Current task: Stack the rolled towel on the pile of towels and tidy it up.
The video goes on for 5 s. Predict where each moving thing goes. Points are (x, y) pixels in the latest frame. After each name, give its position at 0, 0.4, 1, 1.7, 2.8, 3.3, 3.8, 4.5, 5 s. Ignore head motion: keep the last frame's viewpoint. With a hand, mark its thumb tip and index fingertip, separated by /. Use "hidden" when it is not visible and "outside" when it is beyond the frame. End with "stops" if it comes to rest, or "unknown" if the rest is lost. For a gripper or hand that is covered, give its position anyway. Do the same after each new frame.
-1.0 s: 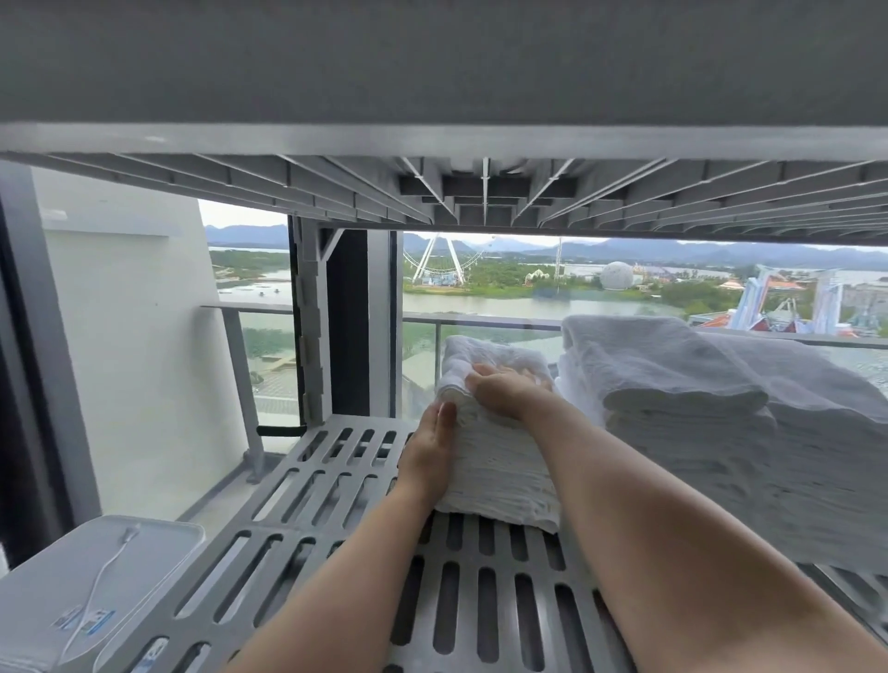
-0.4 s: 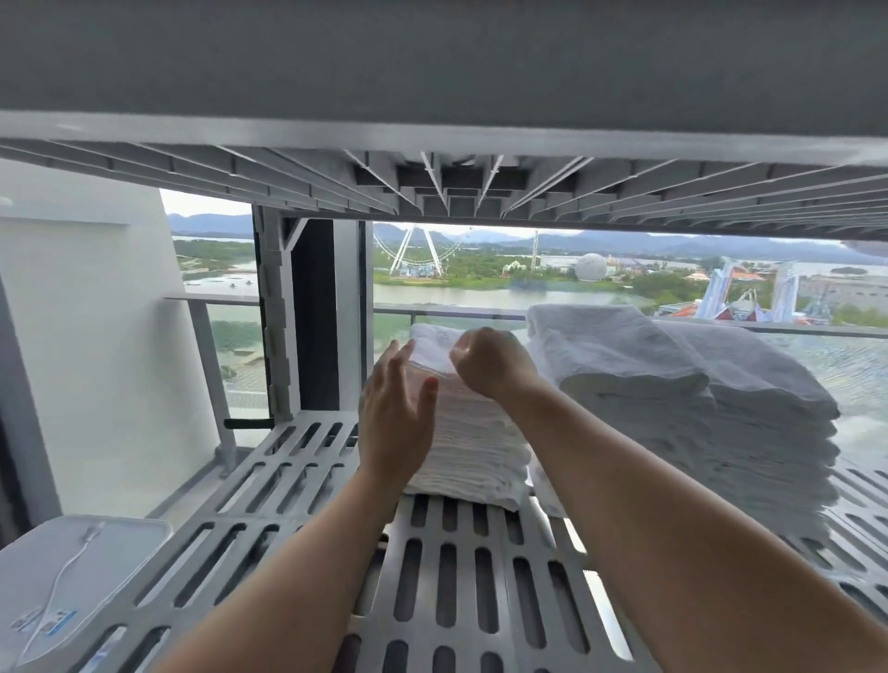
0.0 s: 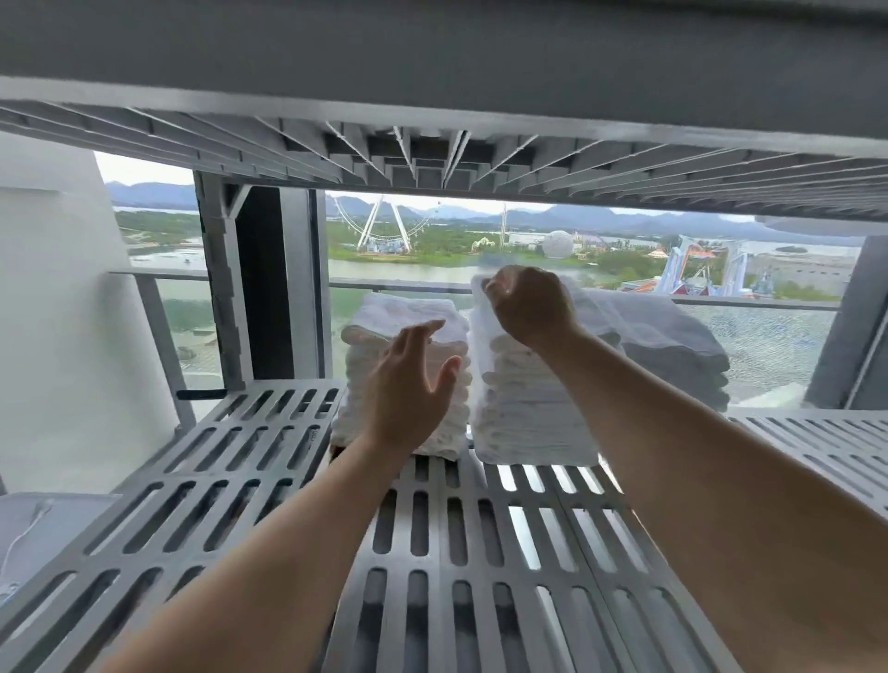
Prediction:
tall stack of folded white towels: (534, 375) (567, 379) (542, 374) (547, 379) (548, 367) (549, 367) (552, 357) stops
stack of folded white towels: (666, 358) (666, 358) (666, 358) (666, 358) (666, 358) (666, 358) (666, 358) (676, 387) (646, 385)
left hand: (455, 357)/(438, 324) (511, 403)/(485, 397) (493, 411)/(489, 405) (505, 406)/(487, 392) (509, 438)/(505, 390) (515, 399)/(510, 397) (621, 433)/(616, 430) (704, 350)/(693, 321) (746, 334)/(684, 310)
right hand: (493, 275)/(499, 287) (538, 290)/(538, 284) (498, 300)/(496, 289) (517, 302)/(523, 304) (528, 381)/(535, 341) (553, 375)/(553, 340) (690, 333)/(696, 316) (724, 351)/(694, 361) (701, 355)/(673, 365)

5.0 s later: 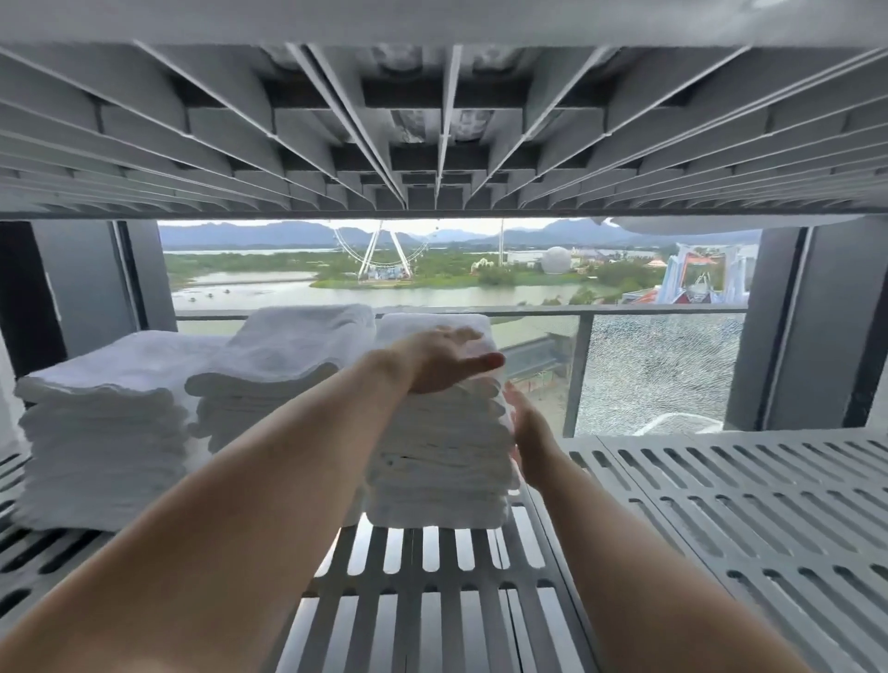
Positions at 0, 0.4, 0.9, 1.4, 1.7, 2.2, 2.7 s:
stack of folded white towels: (440, 423) (440, 431) (437, 436) (432, 436) (428, 431) stops
left hand: (505, 359)/(479, 332) (484, 344)/(467, 338) (478, 351)/(458, 356) (476, 353)/(456, 352) (452, 347)/(430, 348) (434, 366)/(420, 365) (439, 375)/(418, 371)
right hand: (506, 383)/(481, 397) (489, 386)/(457, 401) (477, 388)/(454, 399) (469, 399)/(446, 407) (495, 358)/(480, 361) (467, 373)/(466, 362) (470, 384)/(463, 376)

